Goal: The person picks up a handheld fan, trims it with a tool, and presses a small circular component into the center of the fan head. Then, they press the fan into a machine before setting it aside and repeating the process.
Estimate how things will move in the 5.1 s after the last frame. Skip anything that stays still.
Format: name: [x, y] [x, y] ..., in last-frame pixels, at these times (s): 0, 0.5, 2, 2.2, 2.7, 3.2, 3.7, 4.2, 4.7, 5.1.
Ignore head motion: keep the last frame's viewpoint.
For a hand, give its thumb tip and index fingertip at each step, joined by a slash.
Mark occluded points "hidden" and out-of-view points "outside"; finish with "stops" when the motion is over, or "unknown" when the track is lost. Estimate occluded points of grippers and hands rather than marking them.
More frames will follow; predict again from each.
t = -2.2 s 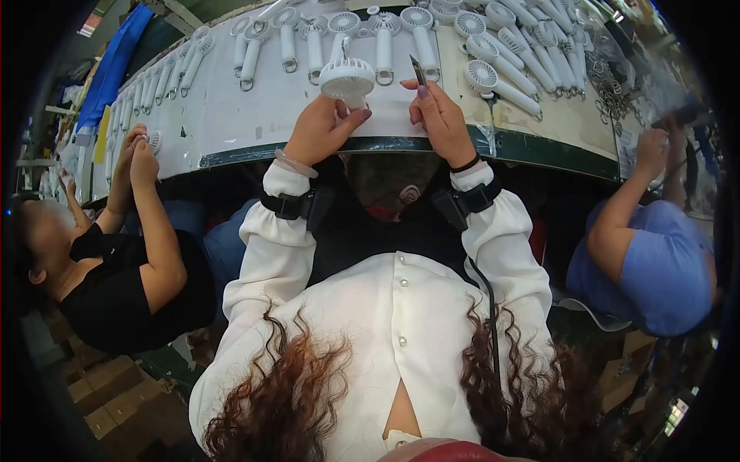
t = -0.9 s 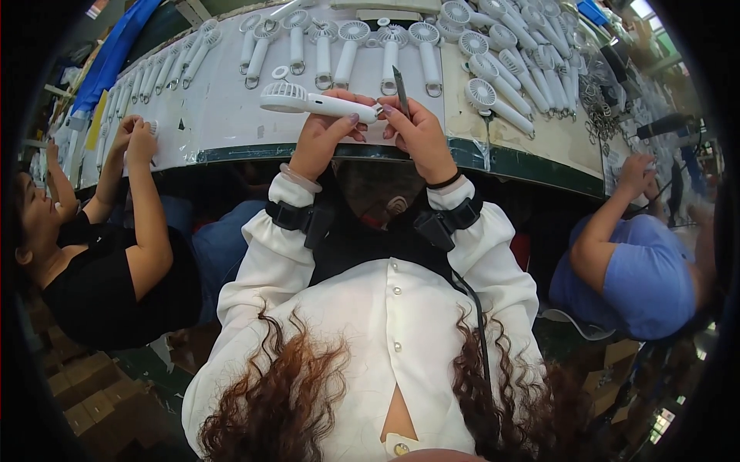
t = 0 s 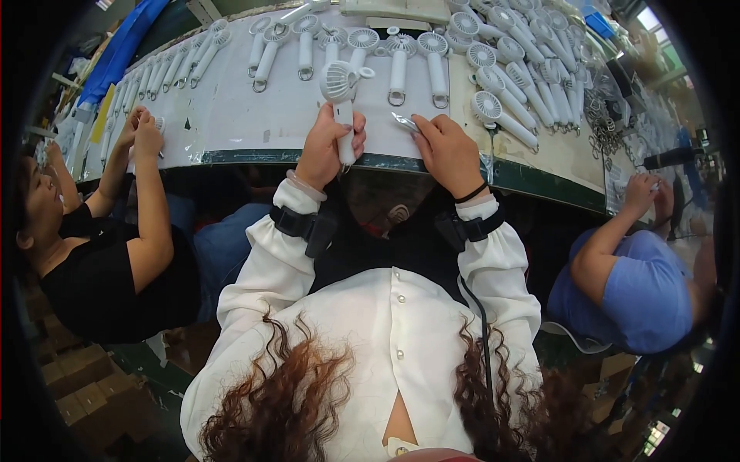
white handheld fan: [342, 111] [364, 126] [380, 169] [381, 171] [384, 172] [388, 175] [391, 178] [393, 182] [396, 184] [399, 190]
small round white cap: [367, 73] [399, 91] [413, 135] [416, 137] [422, 138] [426, 142] [430, 145] [426, 151] [430, 159] [438, 158]
left hand: [345, 122]/[354, 100] [365, 119]/[384, 116] [398, 144]/[399, 159] [402, 144]/[398, 164] [397, 148]/[401, 165] [398, 154]/[406, 172] [400, 159]/[411, 174] [400, 166]/[415, 168] [406, 172]/[421, 159] [412, 174]/[425, 176]
right hand: [419, 137]/[419, 120] [421, 124]/[422, 105] [421, 143]/[411, 127] [422, 142]/[410, 129] [426, 145]/[410, 133] [428, 151]/[413, 138] [430, 156]/[418, 143] [433, 160]/[418, 145] [440, 164]/[425, 152] [444, 166]/[429, 154]

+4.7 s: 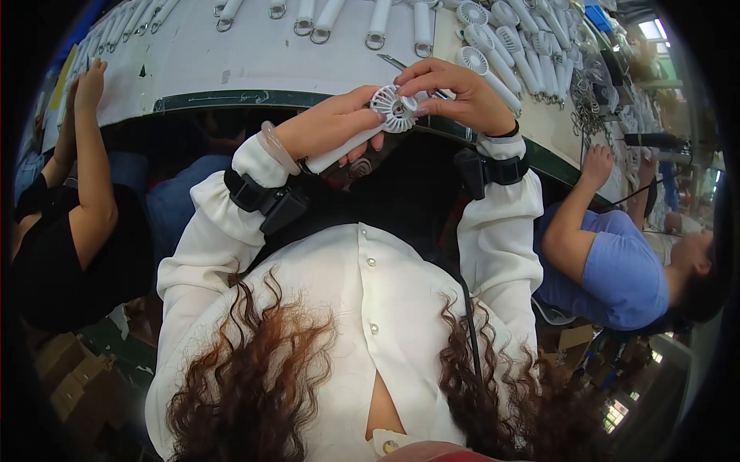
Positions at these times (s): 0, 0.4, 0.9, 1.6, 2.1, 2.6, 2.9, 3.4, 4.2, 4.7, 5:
small round white cap: [408, 104] [417, 105] [412, 114] [404, 121] [401, 120] [401, 116] [400, 113] [398, 109] [394, 104] [396, 96] [396, 92]
left hand: [381, 116]/[396, 104] [388, 118]/[400, 123] [387, 123]/[397, 129] [380, 126]/[396, 118] [380, 126]/[396, 119] [381, 121]/[393, 128] [379, 118]/[391, 129] [378, 115]/[387, 133] [374, 107]/[389, 124] [378, 105]/[393, 112] [377, 101]/[394, 96]
right hand: [419, 111]/[404, 96] [424, 114]/[407, 99] [423, 122]/[406, 106] [418, 130]/[401, 114] [416, 128]/[398, 112] [415, 124]/[397, 109] [414, 123]/[395, 109] [414, 115]/[395, 103] [414, 110]/[400, 100] [423, 106]/[406, 93] [425, 103]/[409, 87]

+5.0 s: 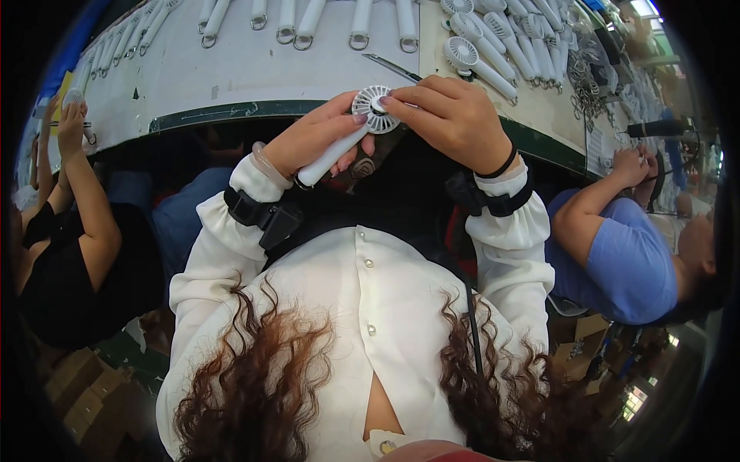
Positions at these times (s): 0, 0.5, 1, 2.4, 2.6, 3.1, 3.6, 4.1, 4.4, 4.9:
small round white cap: [379, 104] [383, 106] [383, 102] [388, 106] [388, 106] [388, 113] [391, 116] [387, 110] [387, 107] [386, 103]
left hand: [361, 114]/[379, 106] [364, 116]/[382, 115] [368, 109]/[382, 113] [371, 116]/[382, 109] [371, 117]/[381, 109] [371, 122]/[385, 117] [374, 123]/[387, 120] [377, 117]/[379, 116] [380, 119]/[370, 118] [377, 119]/[368, 112]
right hand: [410, 112]/[391, 99] [412, 113]/[394, 103] [413, 116]/[391, 100] [402, 115]/[391, 99] [402, 115]/[393, 98] [402, 117]/[390, 104] [403, 118]/[392, 105] [399, 119]/[393, 105] [396, 118]/[392, 101] [398, 110]/[396, 99]

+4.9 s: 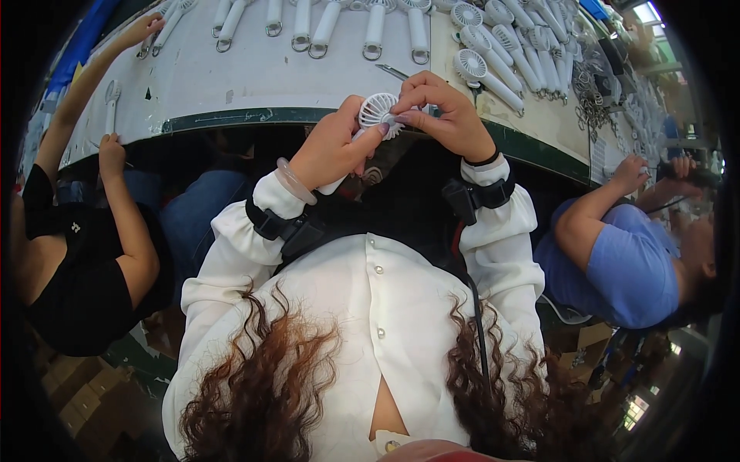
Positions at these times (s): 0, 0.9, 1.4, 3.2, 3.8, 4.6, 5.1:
left hand: [382, 131]/[374, 125] [379, 120]/[380, 116] [375, 116]/[377, 115] [376, 111]/[378, 110] [376, 109]/[375, 114] [373, 109]/[376, 121] [370, 110]/[378, 114]
right hand: [402, 123]/[400, 113] [396, 116]/[393, 103] [398, 122]/[398, 100] [400, 118]/[401, 102] [403, 114]/[400, 99] [401, 117]/[395, 102] [398, 118]/[392, 100]

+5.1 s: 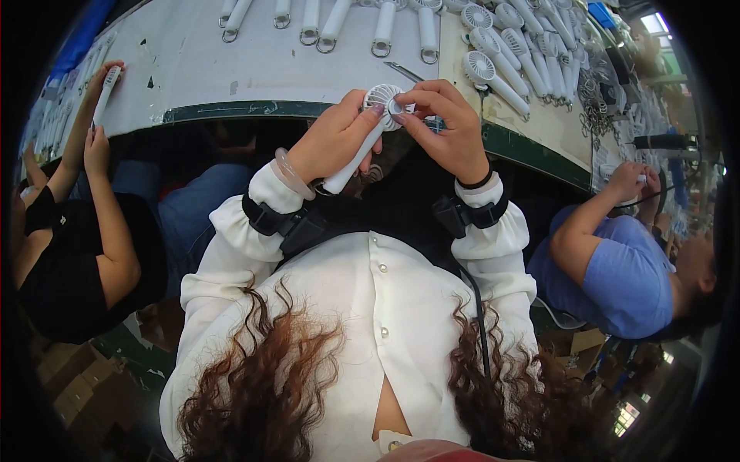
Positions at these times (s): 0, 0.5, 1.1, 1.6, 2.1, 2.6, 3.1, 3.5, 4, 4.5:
small round white cap: [395, 106] [394, 107] [390, 110] [387, 99] [383, 94] [386, 99] [383, 100] [391, 99] stops
left hand: [376, 110]/[384, 114] [376, 107]/[384, 118] [374, 108]/[380, 118] [371, 102]/[378, 111] [375, 98]/[372, 102] [378, 100]/[378, 105] [376, 105]/[379, 104] [381, 113]/[384, 100] [379, 112]/[382, 101] [380, 110]/[378, 98]
right hand: [405, 120]/[400, 101] [408, 118]/[400, 105] [415, 124]/[396, 109] [413, 125]/[392, 103] [407, 126]/[388, 97] [417, 119]/[395, 96] [398, 112]/[392, 75] [403, 108]/[397, 71] [404, 108]/[401, 79] [399, 106]/[396, 90]

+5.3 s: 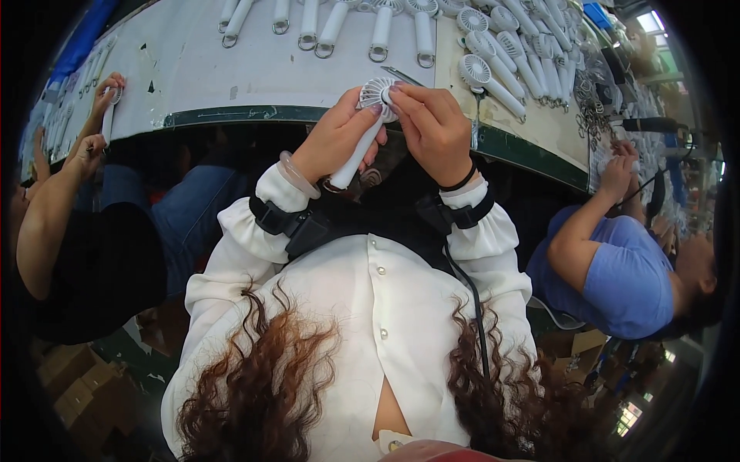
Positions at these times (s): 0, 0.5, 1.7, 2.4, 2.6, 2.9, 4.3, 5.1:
white handheld fan: [368, 129] [367, 132] [364, 131] [365, 127] [364, 127] [367, 125] [383, 112] [374, 117]
small round white cap: [388, 96] [388, 96] [383, 95] [384, 96] [384, 98] [385, 101] [385, 111] [399, 93]
left hand: [374, 110]/[383, 104] [372, 109]/[384, 110] [369, 112]/[381, 105] [381, 102]/[377, 108] [381, 102]/[376, 108] [377, 104]/[376, 104] [380, 114]/[382, 96] [388, 120]/[380, 81]
right hand: [402, 106]/[398, 93] [410, 107]/[396, 92] [411, 115]/[391, 95] [413, 122]/[393, 101] [413, 125]/[393, 102] [405, 122]/[392, 102] [391, 117]/[409, 75] [404, 109]/[409, 86]

